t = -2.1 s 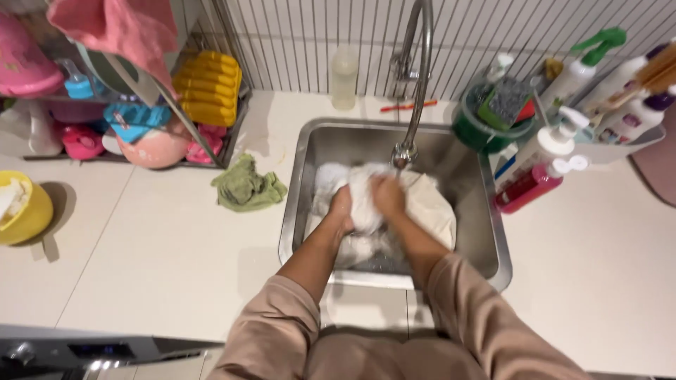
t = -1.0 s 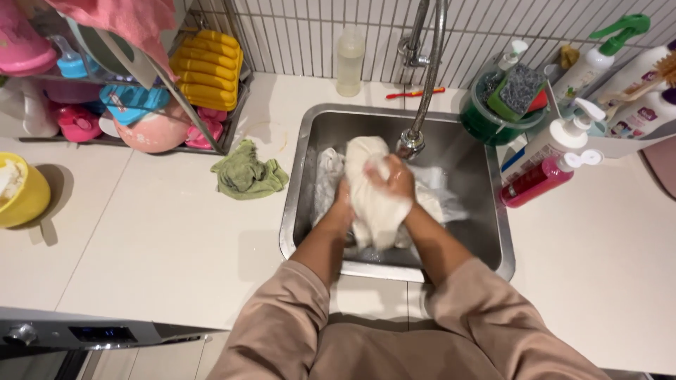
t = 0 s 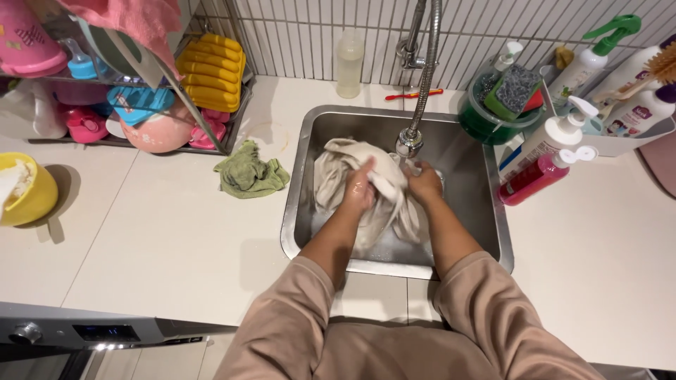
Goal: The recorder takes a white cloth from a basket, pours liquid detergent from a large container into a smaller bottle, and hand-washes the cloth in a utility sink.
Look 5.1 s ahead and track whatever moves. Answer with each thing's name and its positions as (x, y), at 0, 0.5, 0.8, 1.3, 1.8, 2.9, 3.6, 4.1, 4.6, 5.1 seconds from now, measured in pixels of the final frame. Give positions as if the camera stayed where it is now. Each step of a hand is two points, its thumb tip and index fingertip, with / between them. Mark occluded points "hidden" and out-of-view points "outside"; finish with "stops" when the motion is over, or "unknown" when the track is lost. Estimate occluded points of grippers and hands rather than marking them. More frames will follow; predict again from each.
cream cloth: (368, 188) (359, 177) (364, 180) (361, 185) (366, 180) (360, 185) (357, 174) (356, 174) (360, 174) (364, 183)
left hand: (372, 157)/(372, 155) (399, 199)/(355, 178) (362, 169)/(359, 159) (384, 180)/(385, 183) (361, 167)/(352, 179) (314, 169)/(330, 161) (375, 186)/(368, 181) (357, 168)/(364, 174) (346, 163)/(362, 173) (339, 167)/(356, 167)
right hand: (405, 167)/(419, 160) (404, 159)/(400, 160) (413, 156)/(411, 153) (382, 161)/(394, 144) (398, 157)/(396, 159) (368, 210)/(369, 213) (404, 163)/(395, 168) (387, 171)/(390, 165) (380, 162)/(382, 174) (390, 167)/(385, 170)

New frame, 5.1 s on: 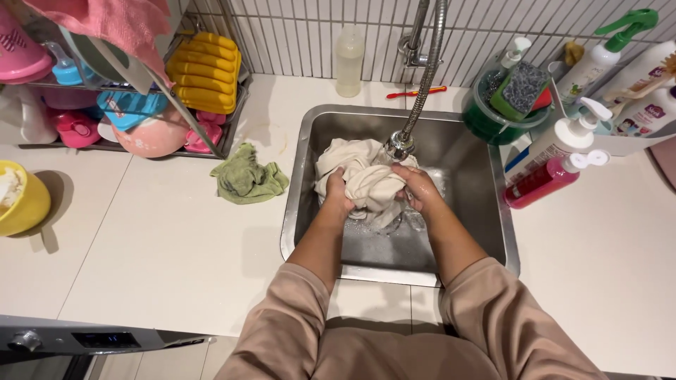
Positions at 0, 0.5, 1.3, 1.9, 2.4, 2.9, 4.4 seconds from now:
cream cloth: (368, 182) (366, 178) (369, 185) (366, 195) (373, 203) (375, 207) (368, 204)
left hand: (343, 166)/(360, 166) (367, 167)/(367, 167) (360, 167)/(358, 183) (343, 170)/(333, 152) (369, 182)/(368, 171) (365, 171)/(366, 189) (385, 179)/(387, 187)
right hand: (394, 166)/(390, 169) (381, 164)/(388, 170) (387, 182)/(402, 182) (367, 193)/(373, 161) (400, 223)/(398, 197) (389, 170)/(390, 169) (392, 170)/(396, 175)

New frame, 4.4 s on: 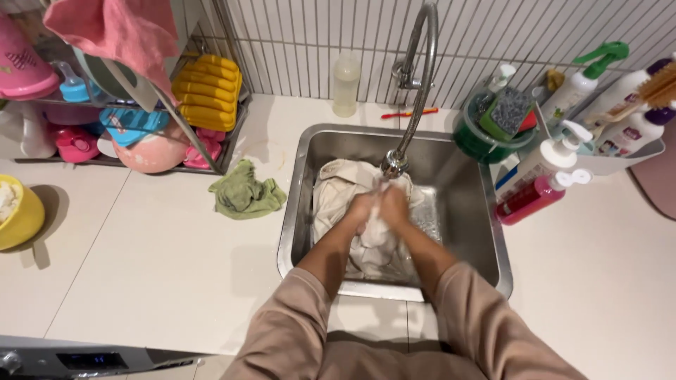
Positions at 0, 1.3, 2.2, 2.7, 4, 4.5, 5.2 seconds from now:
cream cloth: (364, 216) (374, 223) (376, 249) stops
white cloth: hidden hidden (354, 194) (349, 197) (373, 204) (370, 219) (355, 202)
left hand: (381, 192)/(383, 200) (358, 215)/(348, 203) (385, 229)/(392, 218) (367, 215)/(354, 204) (361, 176)/(352, 170) (368, 183)/(370, 200) (360, 180)/(364, 180)
right hand: (387, 183)/(391, 188) (369, 205)/(379, 174) (373, 206)/(385, 184) (371, 192)/(371, 187) (379, 190)/(382, 180) (363, 188)/(363, 193) (363, 186)/(354, 189)

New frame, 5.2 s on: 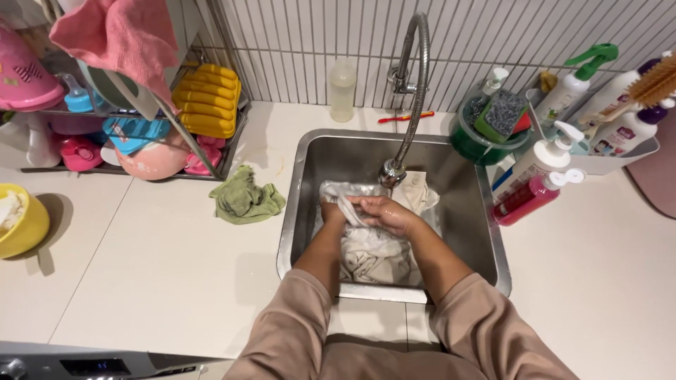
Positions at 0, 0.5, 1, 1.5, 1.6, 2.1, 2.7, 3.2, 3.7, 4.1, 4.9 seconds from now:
white cloth: (357, 209) (355, 182) (364, 200) (368, 205) (370, 210) (371, 206) (380, 212) (373, 213) (367, 220) (370, 204) (366, 209)
left hand: (362, 187)/(366, 187) (340, 174)/(343, 175) (346, 179)/(355, 187) (371, 205)/(354, 192) (375, 208)/(373, 200) (350, 176)/(338, 180) (348, 177)/(351, 181) (363, 192)/(358, 205) (365, 193)/(375, 199) (351, 182)/(352, 180) (352, 172)/(363, 174)
right hand: (365, 193)/(356, 196) (382, 199)/(386, 185) (391, 184)/(385, 179) (387, 190)/(387, 178) (381, 192)/(379, 184) (393, 185)/(389, 178) (399, 182)/(402, 175) (389, 179)/(390, 192) (372, 198)/(373, 202) (378, 200)/(381, 185) (362, 206)/(357, 205)

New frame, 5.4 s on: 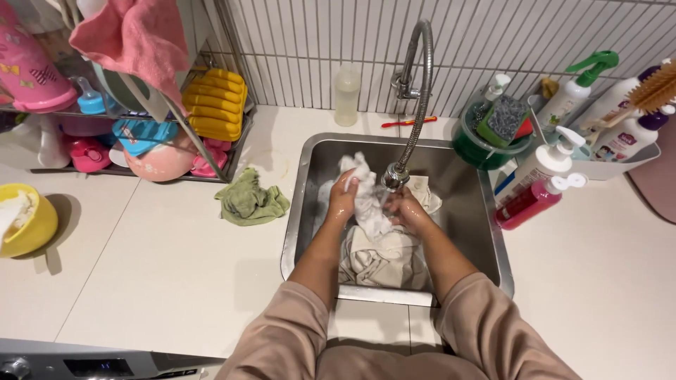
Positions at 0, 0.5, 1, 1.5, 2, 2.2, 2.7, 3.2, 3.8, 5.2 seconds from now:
white cloth: (367, 197) (362, 207) (377, 206) (384, 205) (380, 210) (371, 206) (381, 213) (362, 196) (370, 197) (368, 204)
left hand: (354, 176)/(357, 169) (349, 190)/(362, 185) (352, 187)/(358, 207) (368, 186)/(383, 183) (360, 187)/(376, 221) (361, 182)/(374, 187) (380, 203)/(370, 193) (354, 184)/(333, 172) (361, 183)/(354, 176) (360, 187)/(343, 180)
right hand: (387, 207)/(386, 190) (380, 188)/(373, 190) (397, 179)/(394, 176) (404, 181)/(401, 181) (385, 186)/(392, 178) (373, 187)/(377, 181) (385, 196)/(377, 198) (377, 213)/(388, 184) (376, 196)/(385, 179) (390, 182)/(388, 176)

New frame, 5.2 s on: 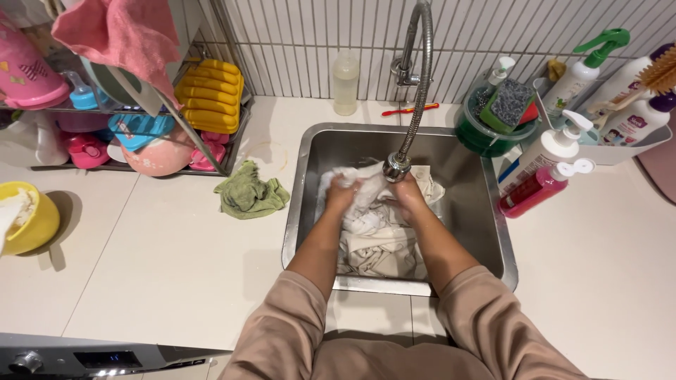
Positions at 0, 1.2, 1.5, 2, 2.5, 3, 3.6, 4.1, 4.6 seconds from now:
left hand: (358, 180)/(340, 173) (372, 201)/(360, 186) (350, 177)/(359, 180) (365, 173)/(367, 175) (346, 176)/(361, 180) (361, 177)/(378, 191) (375, 182)/(360, 175) (351, 171)/(353, 176) (352, 173)/(354, 188)
right hand: (388, 175)/(386, 169) (383, 176)/(382, 178) (361, 218)/(355, 201) (374, 188)/(380, 178) (360, 191)/(360, 180) (376, 185)/(372, 181) (391, 181)/(380, 181) (380, 182)/(382, 169) (367, 191)/(381, 181)

